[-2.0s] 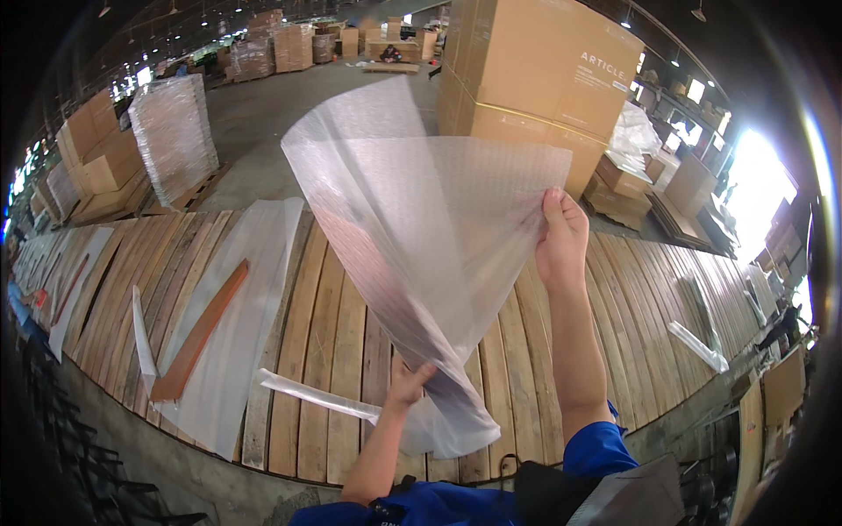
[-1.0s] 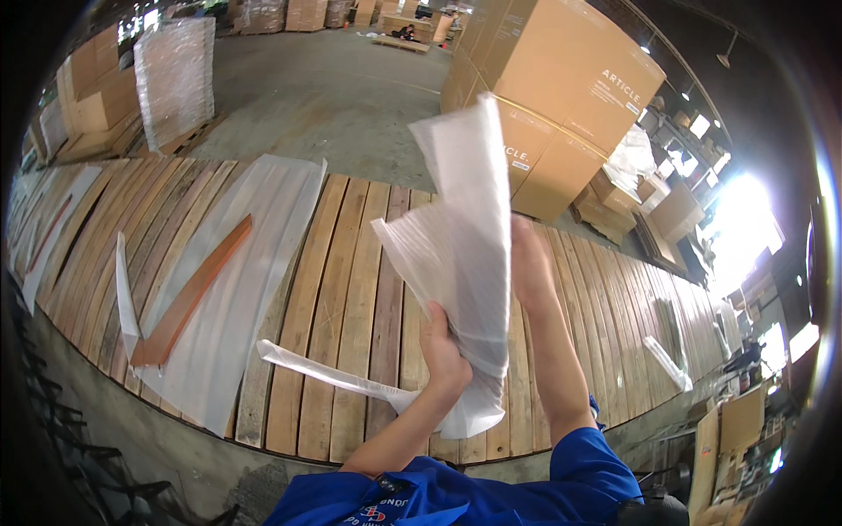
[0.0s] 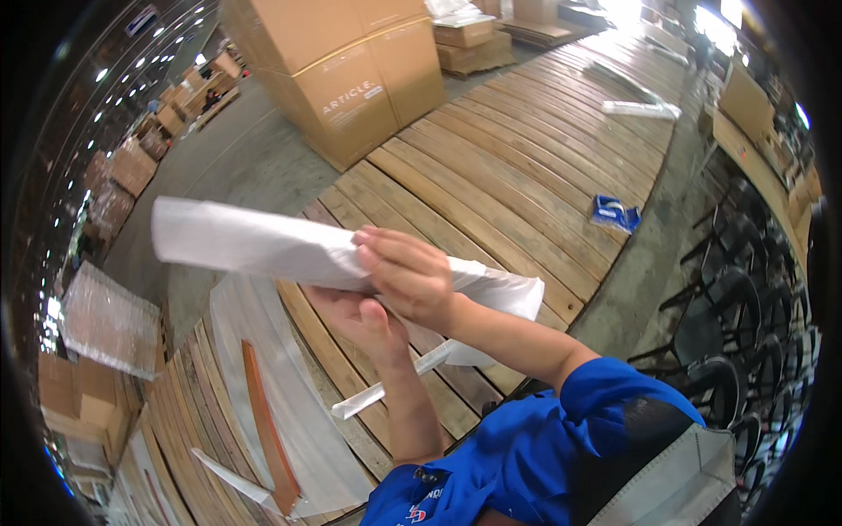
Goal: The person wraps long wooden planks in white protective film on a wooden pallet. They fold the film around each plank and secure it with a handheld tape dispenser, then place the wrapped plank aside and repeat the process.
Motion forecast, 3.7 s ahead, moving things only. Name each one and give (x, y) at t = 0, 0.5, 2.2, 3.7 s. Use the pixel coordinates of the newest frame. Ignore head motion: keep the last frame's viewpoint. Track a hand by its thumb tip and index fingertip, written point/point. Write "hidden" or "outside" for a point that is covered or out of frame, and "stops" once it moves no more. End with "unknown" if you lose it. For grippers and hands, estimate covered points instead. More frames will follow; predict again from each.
V-shaped wooden plank: (355, 260) (443, 305) (416, 307) (362, 267)
white protective film sheet: (329, 255) (436, 310) (391, 316) (328, 240)
blue tape dispenser: (614, 214) (614, 214) (570, 244) (573, 237)
left hand: (354, 282)/(312, 259) (287, 357)/(273, 325) (346, 338)/(329, 337) (367, 258)/(347, 249)
right hand: (363, 279)/(359, 261) (501, 269)/(493, 254) (578, 255)/(582, 260) (362, 253)/(402, 246)

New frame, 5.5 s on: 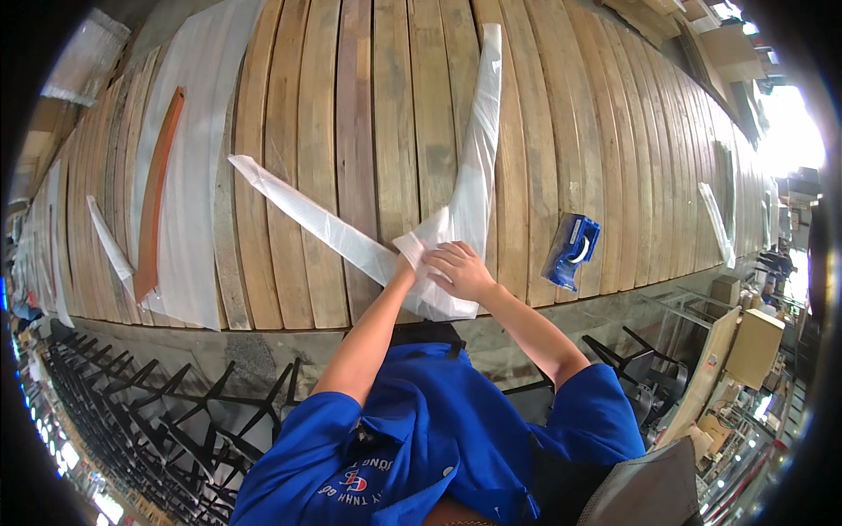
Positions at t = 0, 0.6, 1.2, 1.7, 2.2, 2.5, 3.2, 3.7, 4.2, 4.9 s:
V-shaped wooden plank: (463, 224) (462, 238) (461, 257) stops
left hand: (428, 244)/(434, 245) (446, 250)/(437, 246) (449, 252)/(444, 249) (435, 255)/(427, 246) (427, 251)/(422, 246) (427, 263)/(426, 253) (443, 290)/(441, 269) (448, 295)/(448, 274) (452, 296)/(453, 276) outside
right hand: (437, 276)/(434, 257) (447, 262)/(449, 264) (450, 275)/(453, 262) (461, 274)/(456, 267) (561, 267)/(556, 267) (571, 274)/(565, 274) (559, 300)/(558, 308) (431, 244)/(444, 248) (470, 266)/(491, 272) (569, 233)/(581, 232)

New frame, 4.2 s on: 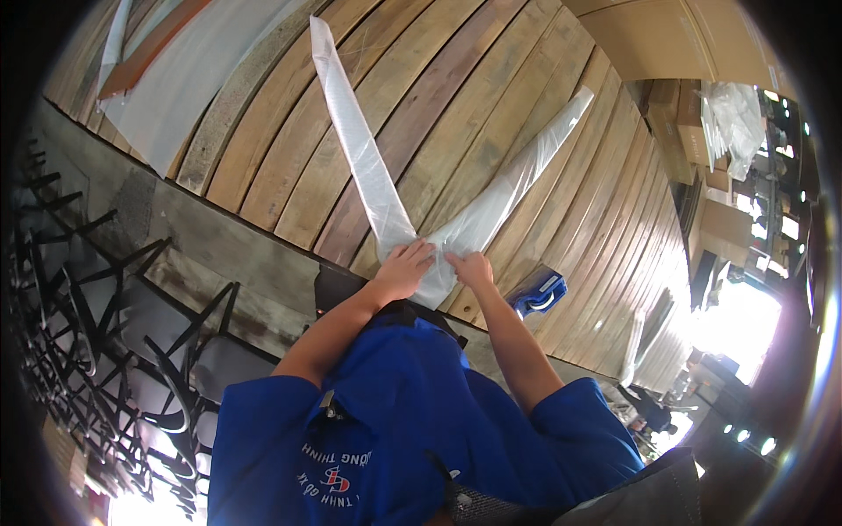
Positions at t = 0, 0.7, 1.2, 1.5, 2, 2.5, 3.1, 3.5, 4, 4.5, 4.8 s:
blue tape dispenser: (539, 293) (539, 293) (494, 301) (459, 306) (350, 288) (299, 187) (279, 161) stops
V-shaped wooden plank: (147, 53) (147, 53) (147, 53) (147, 53) (147, 53) (147, 53) (147, 53) (193, 23) (188, 0) outside outside
left hand: (419, 275)/(430, 257) outside outside outside unknown
right hand: (445, 257)/(458, 272) (531, 277)/(537, 282) (509, 286)/(527, 285) (446, 323)/(476, 311) (342, 295)/(381, 269) (287, 185)/(332, 177) (270, 140)/(313, 133) (166, 47)/(199, 55) (170, 41)/(194, 44) outside outside

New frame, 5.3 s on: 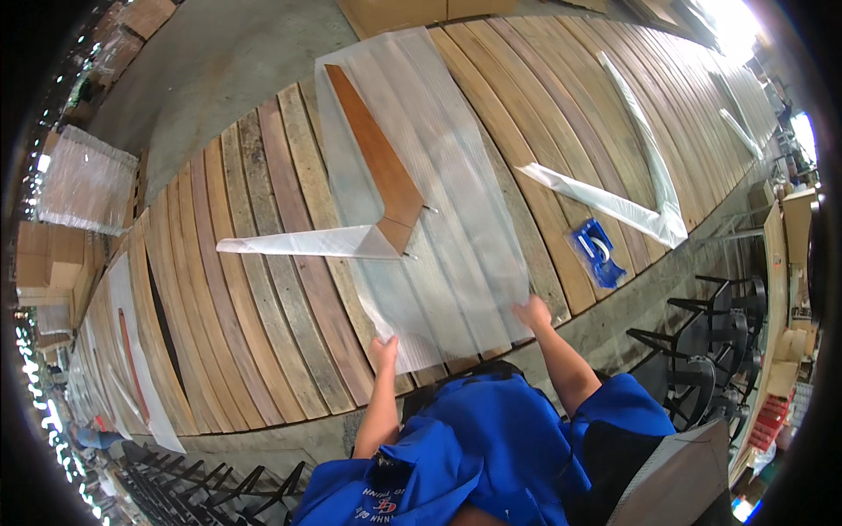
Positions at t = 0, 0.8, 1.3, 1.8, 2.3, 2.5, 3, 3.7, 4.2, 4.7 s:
V-shaped wooden plank: (388, 174) (388, 174) (388, 174) (388, 174) (388, 174) (388, 174) (379, 162) (309, 151) (244, 236) (242, 305)
white protective film sheet: (424, 204) (408, 163) (418, 166) (387, 158) (378, 171) (374, 169) (377, 163) (370, 73) (225, 124) (156, 295)
left hand: (396, 336)/(386, 335) (339, 208)/(343, 205) (428, 201)/(423, 191) (382, 268)/(381, 256) (431, 212)/(418, 190) (423, 205)/(395, 179) (428, 200)/(391, 188) (336, 200)/(351, 174) (309, 300)/(299, 250) (292, 316)/(248, 269)
right hand: (512, 310)/(529, 301) (452, 144)/(452, 145) (479, 212)/(492, 214) (398, 240)/(390, 230) (415, 279)/(411, 274) (411, 259)/(410, 251) (379, 161)/(404, 143) (384, 87)/(379, 96) outside/(203, 4) (141, 425)/(116, 424)

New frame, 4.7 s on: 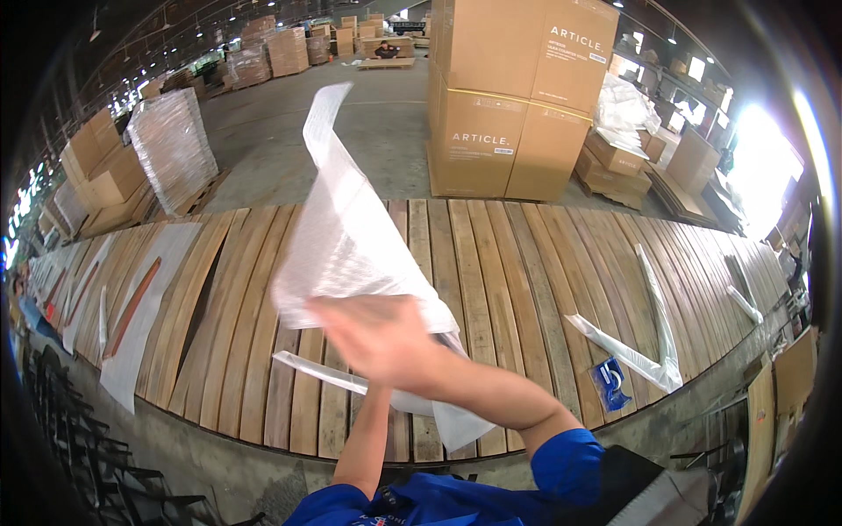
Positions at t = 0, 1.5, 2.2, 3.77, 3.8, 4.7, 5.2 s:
V-shaped wooden plank: (408, 316) (379, 314) (409, 368) (404, 391) (404, 393) (386, 321) (368, 319)
white protective film sheet: (362, 263) (365, 271) (375, 345) (400, 388) (399, 390) (370, 283) (364, 267)
left hand: (446, 338)/(411, 298) (407, 338)/(400, 307) (294, 311)/(287, 270) (259, 292)/(271, 263) (259, 294)/(270, 264) (352, 273)/(363, 251) (352, 285)/(372, 269)
right hand: (334, 324)/(315, 301) (413, 299)/(411, 292) (404, 386)/(411, 381) (565, 422)/(559, 427) (565, 426)/(559, 431) (413, 372)/(415, 376) (375, 296)/(409, 320)

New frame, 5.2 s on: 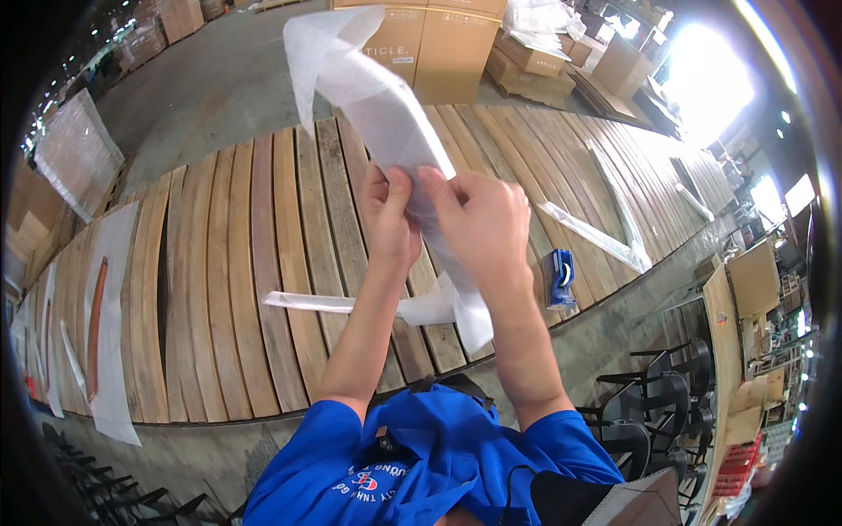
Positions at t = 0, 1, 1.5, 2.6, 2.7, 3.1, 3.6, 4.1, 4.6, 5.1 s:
V-shaped wooden plank: (424, 204) (432, 242) (468, 265) (464, 282) stops
white protective film sheet: (401, 151) (393, 189) (471, 241) (461, 259) (463, 254) (455, 261) (463, 257) (467, 264) (462, 252) (462, 252)
left hand: (394, 171)/(402, 155) (446, 284)/(441, 281) (448, 297)/(438, 299) (448, 309)/(439, 308) (449, 312)/(440, 310) (430, 317)/(424, 312) (441, 316)/(436, 313) (448, 320)/(446, 316) (457, 322)/(456, 314) (463, 330)/(462, 314)
right hand: (428, 177)/(458, 201) (463, 268)/(470, 256) (467, 254)/(470, 261) (451, 328)/(448, 316) (452, 327)/(448, 318) (522, 314)/(521, 305) (557, 290)/(555, 296) (563, 313)/(560, 320) (480, 322)/(487, 325) (456, 309)/(474, 307)

